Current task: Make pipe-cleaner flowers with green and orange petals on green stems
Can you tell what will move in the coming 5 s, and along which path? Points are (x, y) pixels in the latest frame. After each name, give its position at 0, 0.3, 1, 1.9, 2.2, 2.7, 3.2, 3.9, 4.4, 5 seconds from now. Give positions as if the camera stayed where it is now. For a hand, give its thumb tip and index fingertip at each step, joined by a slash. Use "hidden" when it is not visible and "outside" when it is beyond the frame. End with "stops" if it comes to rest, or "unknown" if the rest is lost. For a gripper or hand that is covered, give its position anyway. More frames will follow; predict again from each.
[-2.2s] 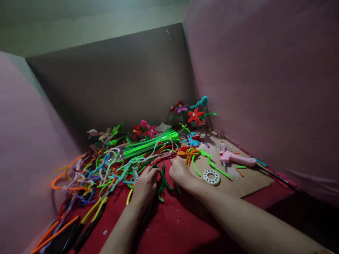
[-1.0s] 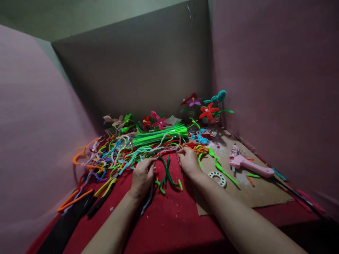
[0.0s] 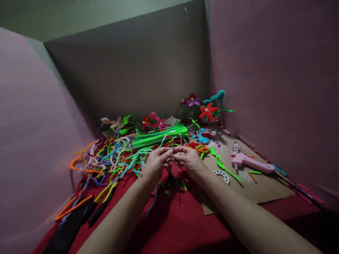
thin dark green stem wire: (175, 173) (171, 171) (137, 150) hidden hidden (145, 153) (151, 152) hidden hidden (159, 177)
small white stamen bunch: hidden hidden hidden hidden hidden hidden (167, 153) (175, 147) stops
left hand: (174, 150)/(174, 152) (169, 153)/(167, 155) (139, 147)/(143, 147) (155, 168)/(155, 172) (156, 167)/(155, 172) (154, 154)/(154, 157) (153, 152)/(157, 152) (164, 166)/(167, 164) (164, 167)/(167, 165) (151, 157)/(153, 156)
right hand: (174, 156)/(175, 151) (169, 159)/(170, 154) (190, 133)/(188, 131) (167, 184)/(164, 185) (155, 184)/(157, 180) (162, 170)/(158, 172) (164, 157)/(167, 164) (171, 152)/(173, 153) stops

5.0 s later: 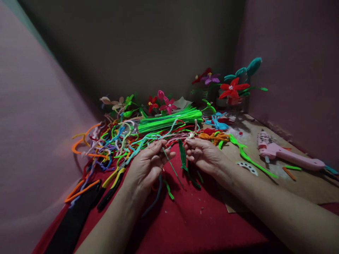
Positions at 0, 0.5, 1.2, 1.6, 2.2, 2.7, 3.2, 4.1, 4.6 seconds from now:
thin dark green stem wire: (172, 167) (149, 142) (146, 143) (145, 144) (163, 154) (150, 147) (168, 165) (170, 169) (165, 157)
small white stamen bunch: (191, 135) (193, 134) (194, 135) (194, 134) (197, 131) (199, 130) (190, 131) (191, 131) (195, 133)
left hand: (162, 144)/(164, 142) (148, 138)/(150, 137) (146, 143)/(150, 141) (148, 145)/(151, 141) (161, 158)/(166, 151) (143, 146)/(147, 148) (173, 151)/(173, 151) (176, 154)/(177, 153) (156, 143)/(154, 146)
right hand: (187, 142)/(189, 142) (189, 139)/(191, 138) (191, 139)/(194, 138) (191, 140)/(194, 138) (192, 135)/(195, 134) (192, 134)/(194, 135) (186, 142)/(188, 142) (187, 143)/(188, 140) (190, 141)/(191, 139)

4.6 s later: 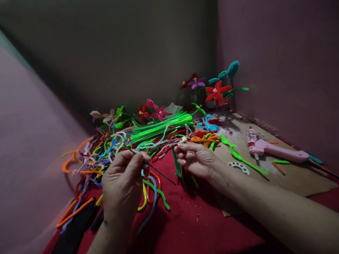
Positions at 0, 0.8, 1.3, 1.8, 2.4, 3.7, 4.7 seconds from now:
thin dark green stem wire: (154, 168) (168, 182) (167, 181) (169, 167) (168, 169) (171, 166) (169, 184)
small white stamen bunch: (183, 140) (181, 142) (182, 141) (181, 139) (181, 138) (185, 138) (167, 148)
left hand: (143, 155)/(141, 158) (175, 167)/(174, 169) (173, 168)/(173, 171) (171, 168)/(173, 172) (170, 165)/(175, 169) (171, 167)/(173, 172) (169, 163)/(169, 167)
right hand: (179, 148)/(180, 146) (178, 150)/(178, 148) (176, 150)/(178, 148) (174, 151)/(176, 151) (174, 150)/(177, 151) (174, 148)/(177, 150) (168, 161)/(168, 158)

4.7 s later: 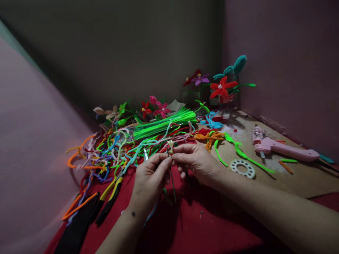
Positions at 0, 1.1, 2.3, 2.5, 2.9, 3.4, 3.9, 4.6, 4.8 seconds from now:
thin dark green stem wire: (173, 180) (176, 180) (173, 179) (173, 180) (171, 180) (170, 181) (168, 182) (166, 180) (169, 185)
small white stamen bunch: (171, 145) (176, 145) (179, 144) (180, 144) (183, 147) (176, 145) (180, 145) (169, 143) (174, 145)
left hand: (172, 160)/(173, 163) (173, 168)/(178, 163) (175, 169)/(178, 167) (176, 169)/(178, 168) (177, 166)/(176, 166) (174, 163)/(174, 166) (179, 162)/(176, 155) (170, 157)/(173, 162) (173, 160)/(176, 168)
right hand: (172, 157)/(172, 155) (174, 161)/(178, 155) (175, 159)/(174, 154) (175, 158)/(175, 155) (174, 157)/(181, 158) (174, 157)/(174, 154) (176, 153)/(180, 158) (174, 155)/(171, 156) (173, 156)/(173, 160)

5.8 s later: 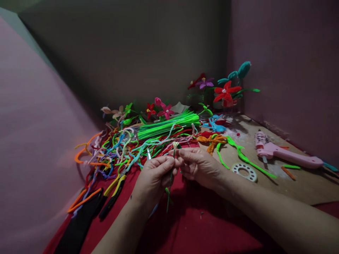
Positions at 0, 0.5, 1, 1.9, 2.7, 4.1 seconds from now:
thin dark green stem wire: (170, 185) (173, 190) (170, 192) (177, 186) (175, 184) (174, 185)
small white stamen bunch: (175, 145) (179, 148) (179, 149) (168, 144) (173, 146) (174, 147)
left hand: (175, 159)/(180, 166) (178, 162)/(183, 169) (178, 162)/(180, 168) (172, 161)/(174, 161) (176, 161)/(177, 165) (177, 163)/(176, 166)
right hand: (179, 153)/(179, 161) (177, 156)/(180, 161) (177, 156)/(175, 159) (230, 115)/(226, 115) (239, 152)/(235, 150) (220, 143)/(215, 143)

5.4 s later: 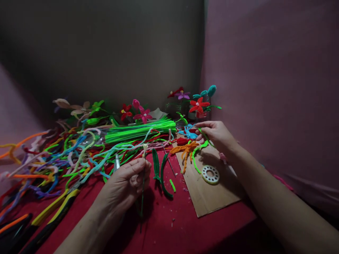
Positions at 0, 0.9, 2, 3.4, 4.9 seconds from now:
thin dark green stem wire: (143, 190) (144, 188) (146, 187) (146, 189) (161, 201)
small white stamen bunch: (145, 147) (146, 148) (148, 148) (150, 150) (173, 167)
orange pipe-cleaner petal: (185, 150) (185, 150) (185, 150) (182, 149) (182, 175)
light green pipe-cleaner leaf with long tail: (204, 140) (195, 146) (198, 143) hidden (206, 146)
left hand: (147, 164)/(147, 166) (149, 164)/(146, 168) (151, 163)/(148, 169) (151, 164)/(149, 172) (172, 185)/(171, 190)
right hand: (200, 132)/(194, 126) (191, 142)/(183, 136) (198, 140)/(193, 136) (189, 144)/(185, 145) (180, 157)/(180, 163)

